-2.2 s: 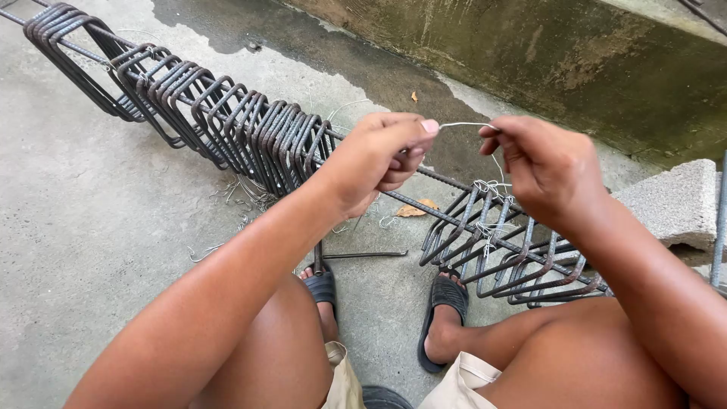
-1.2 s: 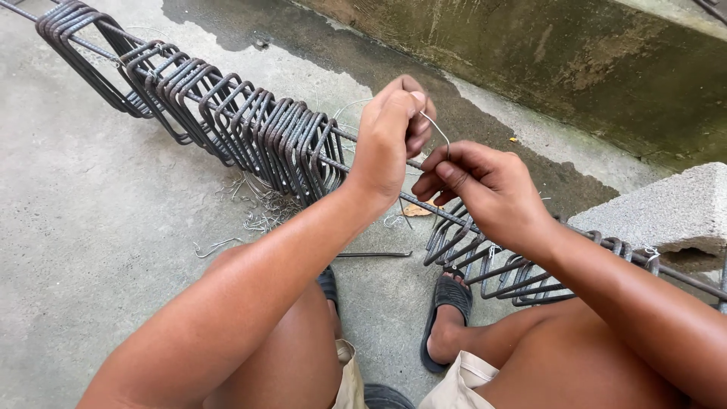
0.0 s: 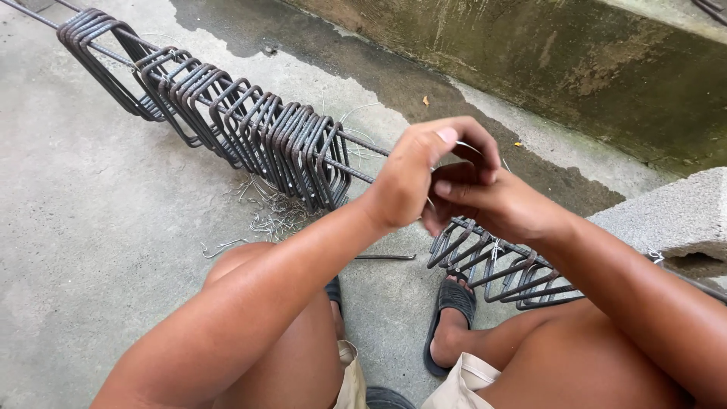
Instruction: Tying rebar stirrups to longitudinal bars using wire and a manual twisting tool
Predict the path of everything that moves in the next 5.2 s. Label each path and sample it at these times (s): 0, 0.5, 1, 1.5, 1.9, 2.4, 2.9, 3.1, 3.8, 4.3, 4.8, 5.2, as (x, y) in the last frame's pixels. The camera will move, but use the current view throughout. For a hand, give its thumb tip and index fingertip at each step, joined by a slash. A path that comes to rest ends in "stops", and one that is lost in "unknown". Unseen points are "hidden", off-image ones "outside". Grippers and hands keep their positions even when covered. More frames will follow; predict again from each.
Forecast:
silver tie wire: (467, 148) (480, 198) (465, 211) (450, 205) (453, 204) (446, 203) (454, 205) (453, 200) (454, 194) (462, 188) (462, 198) (460, 195)
left hand: (455, 136)/(493, 164) (455, 196)/(457, 206) (448, 221)/(420, 239) (433, 211)/(407, 227) (446, 209)/(423, 224) (444, 212)/(433, 221) (445, 217)/(432, 227) (444, 211)/(433, 219) (442, 207)/(441, 210) (445, 199)/(441, 199) (449, 198)/(429, 223) (445, 197)/(421, 218)
right hand: (441, 187)/(434, 206) (452, 207)/(487, 217) (451, 211)/(481, 207) (439, 203)/(467, 205) (448, 209)/(458, 201) (456, 208)/(456, 191) (450, 200)/(462, 198) (452, 199)/(465, 193) (457, 186)/(472, 185) (475, 178)/(490, 179) (464, 195)/(476, 190) (464, 191)/(477, 190)

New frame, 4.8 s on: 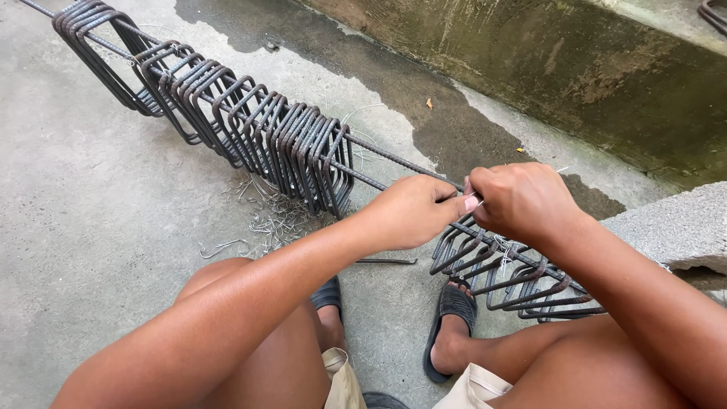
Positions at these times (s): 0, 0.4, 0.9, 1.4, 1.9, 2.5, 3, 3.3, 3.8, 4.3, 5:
silver tie wire: (478, 203) (476, 201) (467, 200) (454, 184) (455, 180) (471, 189) (476, 218) (483, 205) (477, 232) (460, 164) (477, 173)
left hand: (469, 203)/(445, 228) (463, 202)/(438, 223) (458, 200)/(439, 217) (440, 163)/(422, 178) (438, 173)/(438, 163) (453, 179)/(451, 214) (460, 217)/(454, 254) (468, 190)/(449, 234) (467, 239)/(454, 255) (466, 185)/(469, 158) (470, 179)/(463, 204)
right hand: (478, 200)/(491, 195) (479, 195)/(492, 195) (462, 206)/(489, 199) (466, 188)/(468, 171) (474, 184)/(466, 171) (465, 194)/(482, 184) (475, 225)/(506, 219) (501, 196)/(518, 194) (490, 216)/(514, 219) (471, 178)/(470, 219) (483, 156)/(462, 145)

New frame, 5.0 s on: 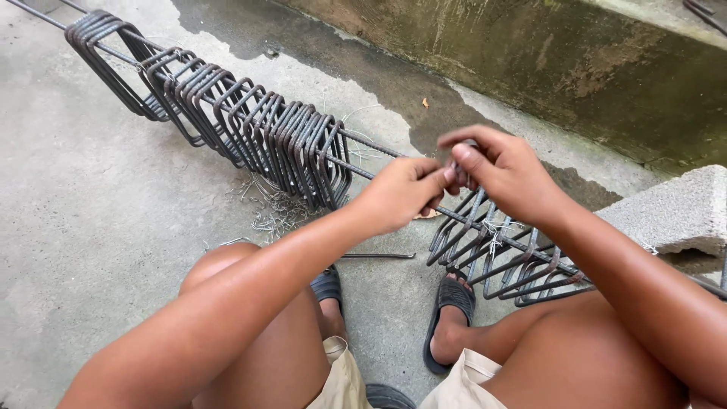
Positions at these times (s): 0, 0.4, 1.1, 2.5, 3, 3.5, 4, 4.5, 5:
silver tie wire: (457, 165) (461, 182) (466, 169) (478, 220) (483, 252) (482, 254) (480, 253) (498, 223) (494, 191)
left hand: (450, 171)/(445, 195) (439, 190)/(451, 203) (440, 176)/(434, 193) (458, 211)/(464, 191) (471, 235)/(497, 227) (470, 236)/(498, 229) (468, 236)/(497, 229) (482, 226)/(478, 228) (479, 190)/(488, 204)
right hand: (461, 148)/(442, 139) (484, 162)/(470, 162) (487, 168)/(478, 175) (535, 226)/(534, 229) (524, 219)/(532, 216) (521, 215)/(530, 212) (520, 235)/(526, 219) (524, 215)/(530, 204) (507, 193)/(510, 189)

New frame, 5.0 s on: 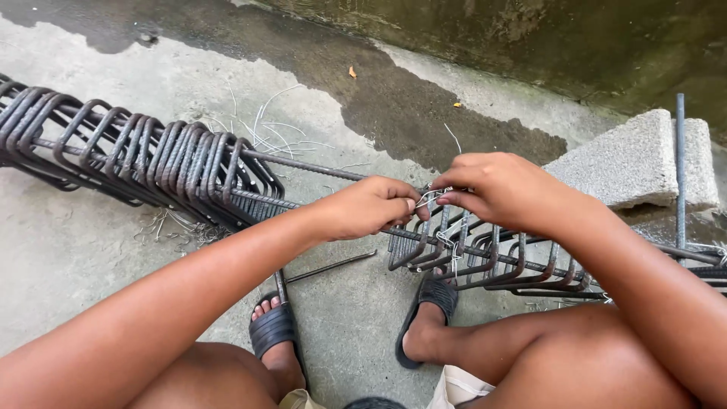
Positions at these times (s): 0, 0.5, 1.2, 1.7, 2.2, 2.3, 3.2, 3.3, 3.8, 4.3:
silver tie wire: (427, 198) (431, 203) (404, 171) (419, 155) (339, 185) (308, 187) (316, 210) (321, 195) (378, 195) (406, 211)
T-handled steel wire twisting hook: (315, 272) (315, 272) (315, 272) (315, 272) (315, 272) (315, 272) (355, 265) (345, 262) (315, 341) (349, 342)
left hand: (410, 203)/(423, 217) (418, 211)/(418, 222) (401, 171)/(410, 184) (375, 140)/(393, 124) (316, 182)/(315, 183) (292, 183)/(288, 183) (298, 201)/(292, 201) (296, 182)/(296, 188) (365, 188)/(355, 189) (393, 209)/(390, 203)
right hand: (443, 198)/(446, 189) (449, 199)/(459, 202) (432, 172)/(434, 179) (439, 155)/(436, 174) (394, 191)/(396, 206) (378, 265)/(387, 261) (256, 308)/(252, 305) (270, 306)/(268, 304) (324, 328)/(330, 325) (505, 356)/(459, 327)

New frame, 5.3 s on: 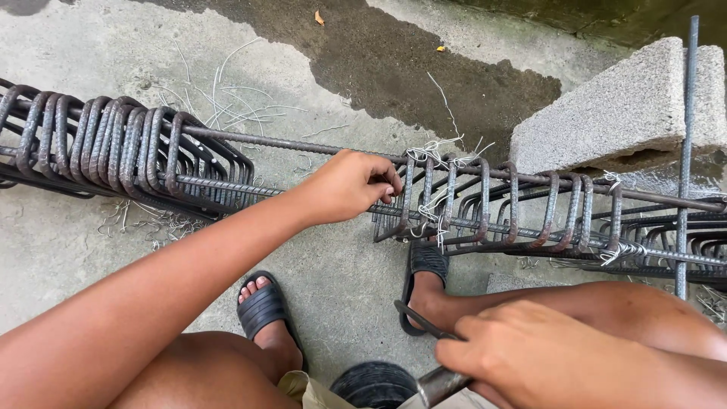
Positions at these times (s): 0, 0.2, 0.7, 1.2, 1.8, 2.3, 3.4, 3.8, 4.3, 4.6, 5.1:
silver tie wire: (395, 200) (391, 201) (392, 208) (394, 213) (397, 215) (393, 221) (393, 220) hidden hidden hidden hidden
T-handled steel wire twisting hook: (445, 339) (466, 346) (577, 345) (506, 349) (528, 349) (525, 323) (563, 248) (567, 182) (507, 64) (451, 51) (360, 91)
left hand: (383, 191)/(396, 195) (382, 191)/(389, 190) (386, 193)/(389, 191) (385, 195)/(388, 191) (382, 190)/(387, 188) (378, 202)/(379, 203) (385, 202)/(372, 204) (382, 207)/(379, 201) (386, 208)/(388, 204) (381, 206)/(384, 208) (387, 213)/(388, 210)
right hand: (483, 394)/(477, 376) (510, 399)/(513, 377) outside/(655, 398) outside/(536, 399) (561, 376)/(582, 389) (574, 349)/(592, 350) (621, 259)/(639, 237) (632, 170)/(659, 149) outside outside outside

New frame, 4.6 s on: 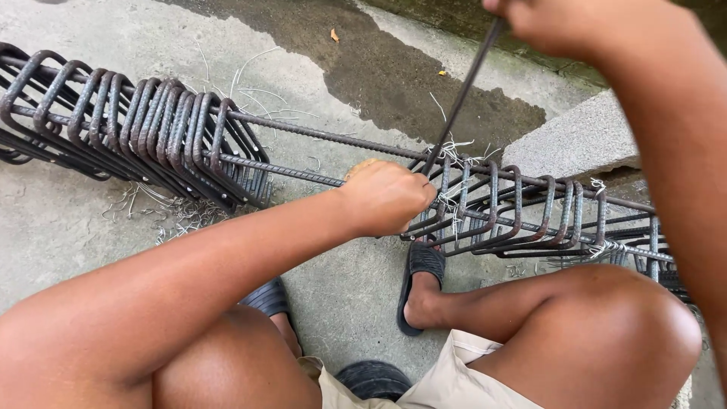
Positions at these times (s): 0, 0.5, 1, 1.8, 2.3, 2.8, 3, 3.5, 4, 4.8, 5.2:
T-handled steel wire twisting hook: (475, 68) (393, 96) (269, 96) (370, 259) (439, 234) (451, 227) (441, 238) (354, 262) (424, 241) (565, 123) (577, 139)
left hand: (402, 199)/(405, 201) (408, 205)/(408, 204) (419, 254)/(426, 249) (375, 366)/(360, 347) (386, 369)/(372, 353) (386, 356)/(374, 337) (374, 318)/(367, 304) (308, 135)/(307, 151) (318, 190)/(320, 137) (388, 227)/(418, 167) (393, 227)/(420, 170)
right hand: (498, 3)/(507, 28) (342, 8)/(342, 9) (248, 108)/(258, 99) (301, 322)/(305, 317) (360, 318)/(362, 315) (388, 313)/(390, 313) (394, 311)/(397, 312) (296, 323)/(294, 304) (286, 317)/(331, 285) (561, 135)/(575, 154) (571, 154)/(572, 164)

